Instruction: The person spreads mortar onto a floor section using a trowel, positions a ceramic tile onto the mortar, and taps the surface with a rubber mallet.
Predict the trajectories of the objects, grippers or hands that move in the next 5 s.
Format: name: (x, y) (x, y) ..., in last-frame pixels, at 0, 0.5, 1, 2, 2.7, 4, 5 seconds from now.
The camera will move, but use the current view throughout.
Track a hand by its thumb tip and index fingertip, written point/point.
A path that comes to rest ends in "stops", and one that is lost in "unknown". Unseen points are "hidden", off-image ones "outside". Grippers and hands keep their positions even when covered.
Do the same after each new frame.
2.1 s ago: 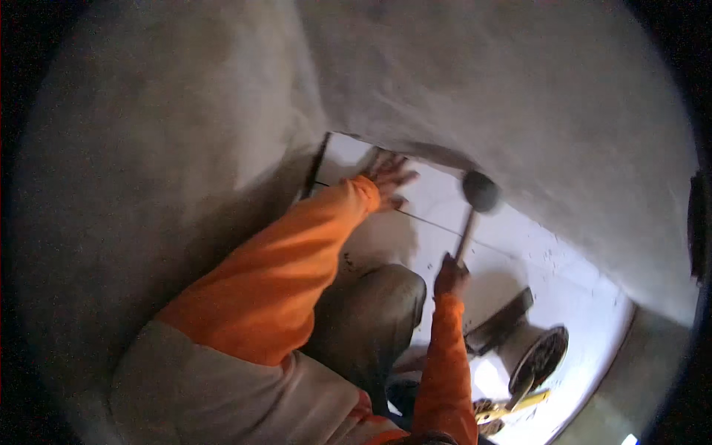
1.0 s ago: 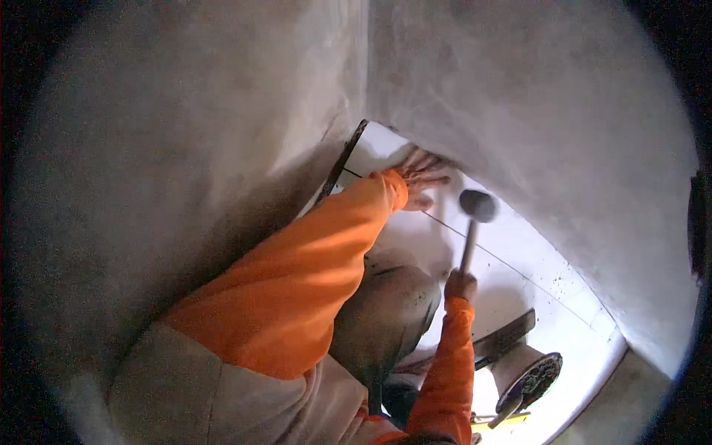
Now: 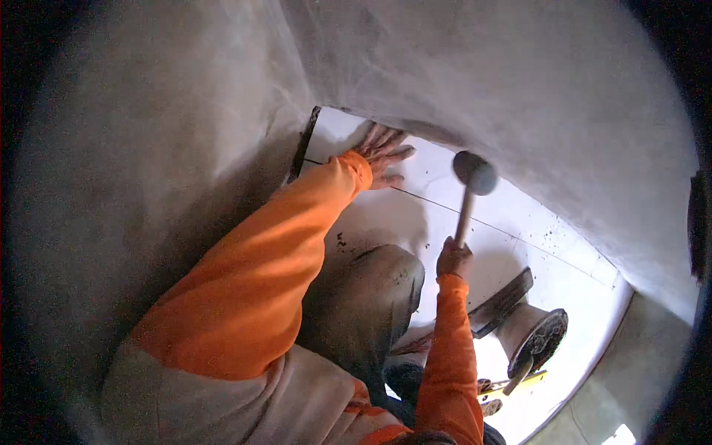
rubber mallet with wooden handle: (468, 197) (470, 197) (439, 187) (450, 179) (457, 184) (477, 214) (513, 211)
left hand: (404, 180)/(416, 151) (401, 178)/(416, 150) (395, 178)/(408, 151) (370, 187)/(359, 155) unknown
right hand: (450, 238)/(451, 250) (452, 236)/(449, 245) (440, 237)/(445, 247) (430, 223)/(436, 236) (435, 225)/(438, 236) (459, 254)/(453, 262) (476, 255)/(473, 259)

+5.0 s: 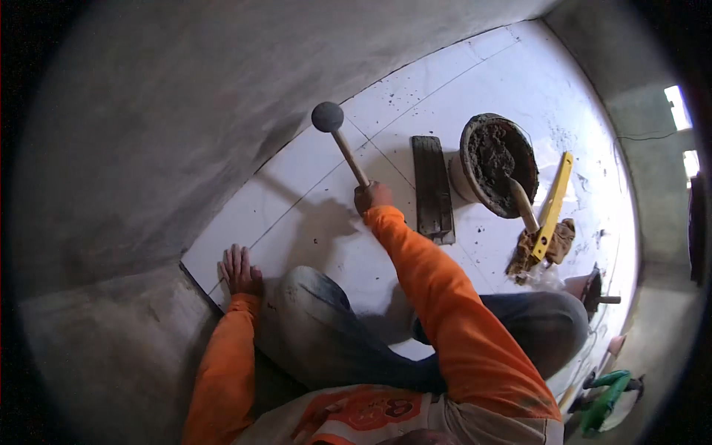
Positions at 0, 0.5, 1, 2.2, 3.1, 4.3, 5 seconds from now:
rubber mallet with wooden handle: (339, 138) (323, 152) (335, 133) (346, 142) (334, 136) (338, 155) (327, 158)
left hand: (257, 267)/(246, 249) (276, 213)/(260, 190) (277, 213)/(262, 191) (308, 190)/(307, 161) (315, 172)/(310, 145) (332, 171)/(315, 146) (274, 204)/(261, 182)
right hand: (362, 195)/(368, 198) (360, 205)/(363, 203) (367, 184)/(368, 186) (374, 191)/(373, 193) (366, 189)/(365, 189) (381, 199)/(381, 200) (343, 191)/(348, 211)

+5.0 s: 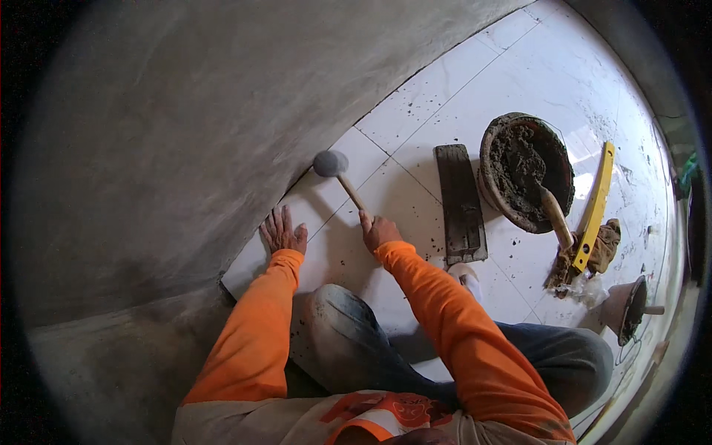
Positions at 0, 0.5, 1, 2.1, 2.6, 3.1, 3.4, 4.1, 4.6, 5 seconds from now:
rubber mallet with wooden handle: (343, 180) (318, 192) (306, 208) (301, 226) (285, 250) (285, 246) (266, 241) (277, 240) (275, 233) (279, 246)
left hand: (301, 228)/(285, 208) (282, 277)/(262, 266) (277, 295)/(255, 287) (280, 294)/(258, 286) (282, 291)/(259, 281) (287, 288)/(260, 278) (285, 286)/(260, 276) (286, 292)/(263, 281) (284, 294)/(263, 283) (279, 296)/(262, 284)
right hand: (361, 212)/(371, 230) (344, 223)/(360, 235) (347, 239)/(360, 247) (334, 248)/(345, 249) (324, 258)/(332, 253) (324, 254)/(332, 246) (314, 253)/(323, 247) (322, 250)/(331, 244) (318, 252)/(326, 244) (322, 258)/(330, 250)

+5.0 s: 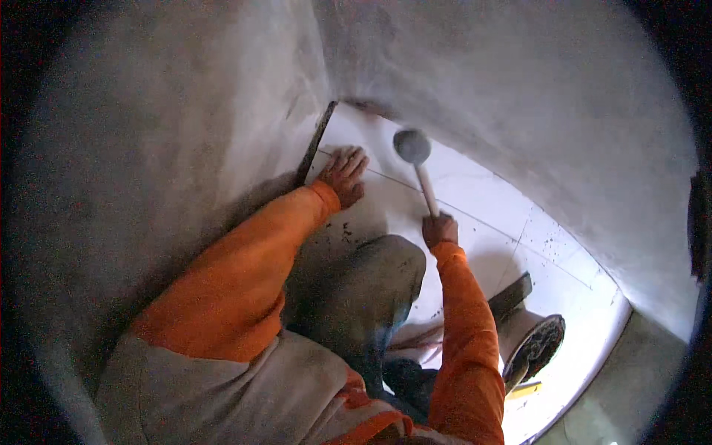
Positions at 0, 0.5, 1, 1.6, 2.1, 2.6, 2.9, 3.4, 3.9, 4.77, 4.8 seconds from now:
rubber mallet with wooden handle: (421, 168) (423, 153) (431, 162) (433, 182) (468, 193) (506, 215) (528, 254) (422, 348) (455, 354) hidden hidden
left hand: (356, 182)/(359, 155) (359, 186)/(363, 161) (349, 176)/(334, 149) (345, 174)/(336, 147) (351, 184)/(362, 163) (343, 167)/(338, 143) (330, 160)/(323, 138) (328, 142)/(308, 129) (333, 119)/(311, 111) (300, 128)/(275, 125) (299, 128)/(274, 125)
right hand: (424, 217)/(429, 220) (430, 208)/(434, 213) (428, 214)/(433, 220) (434, 226)/(437, 230) (460, 244)/(457, 247) (492, 262)/(491, 263) (512, 296)/(511, 294) (406, 390)/(404, 392) (473, 326)/(472, 328) (514, 241)/(517, 240) (512, 240)/(517, 239)

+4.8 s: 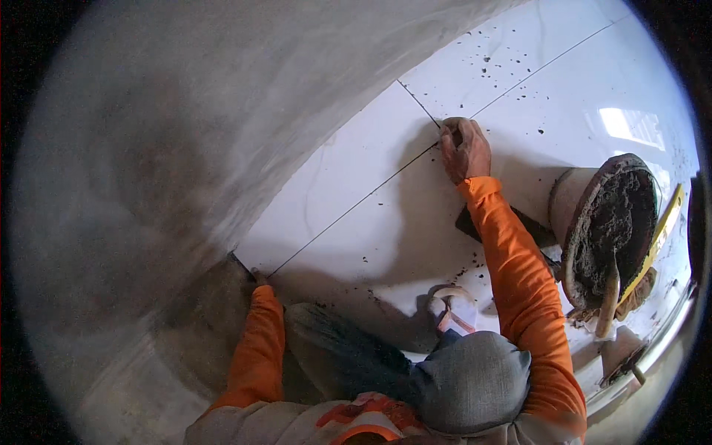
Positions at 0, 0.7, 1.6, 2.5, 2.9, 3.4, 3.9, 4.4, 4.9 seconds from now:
narrow white ceramic tile: (339, 176) (339, 176) (327, 181) (328, 179) (324, 179) (326, 182) (328, 178) (379, 296) (411, 297)
left hand: (254, 266)/(250, 275) (257, 269)/(254, 278) (268, 261)/(263, 268) (245, 252)/(253, 257) (248, 243)/(255, 248) (238, 269)/(249, 269) (244, 269)/(251, 274) (262, 352)/(262, 359) (285, 343)/(283, 343)
right hand: (447, 134)/(452, 123) (438, 136)/(446, 122) (445, 117)/(453, 97) (432, 123)/(443, 104) (423, 129)/(436, 107) (429, 120)/(442, 105) (414, 88)/(437, 103) (521, 247)/(516, 229) (543, 290)/(543, 294)

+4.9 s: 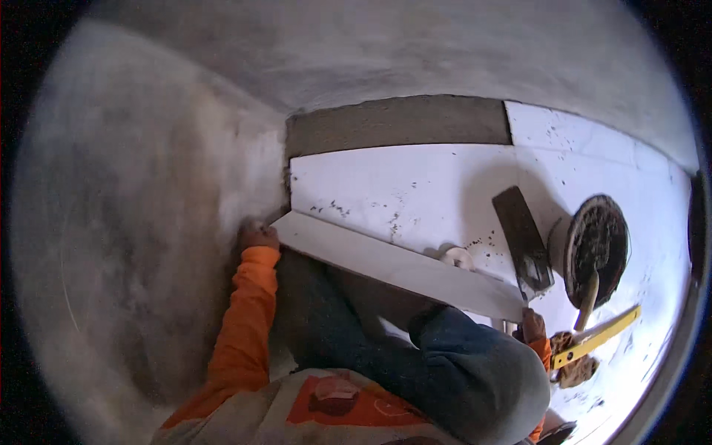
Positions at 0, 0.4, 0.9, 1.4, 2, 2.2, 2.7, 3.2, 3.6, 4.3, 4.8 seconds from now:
narrow white ceramic tile: (398, 268) (385, 262) (393, 268) (389, 269) (393, 275) (395, 276) (394, 277) (391, 271) (392, 271) (388, 268) (385, 263)
dark rectangular float trowel: (523, 240) (524, 242) (525, 214) (480, 168) (451, 122) (455, 124) (464, 148) (479, 157) (482, 158) (433, 162) (455, 159)
right hand: (522, 304)/(517, 313) (526, 267)/(542, 257) (528, 233)/(541, 220) (476, 148)/(482, 161) (453, 106)/(451, 126) (447, 104)/(451, 123) (457, 131)/(466, 144) (470, 140)/(477, 153) (470, 143)/(470, 153) (430, 151)/(442, 157) (437, 143)/(444, 151)

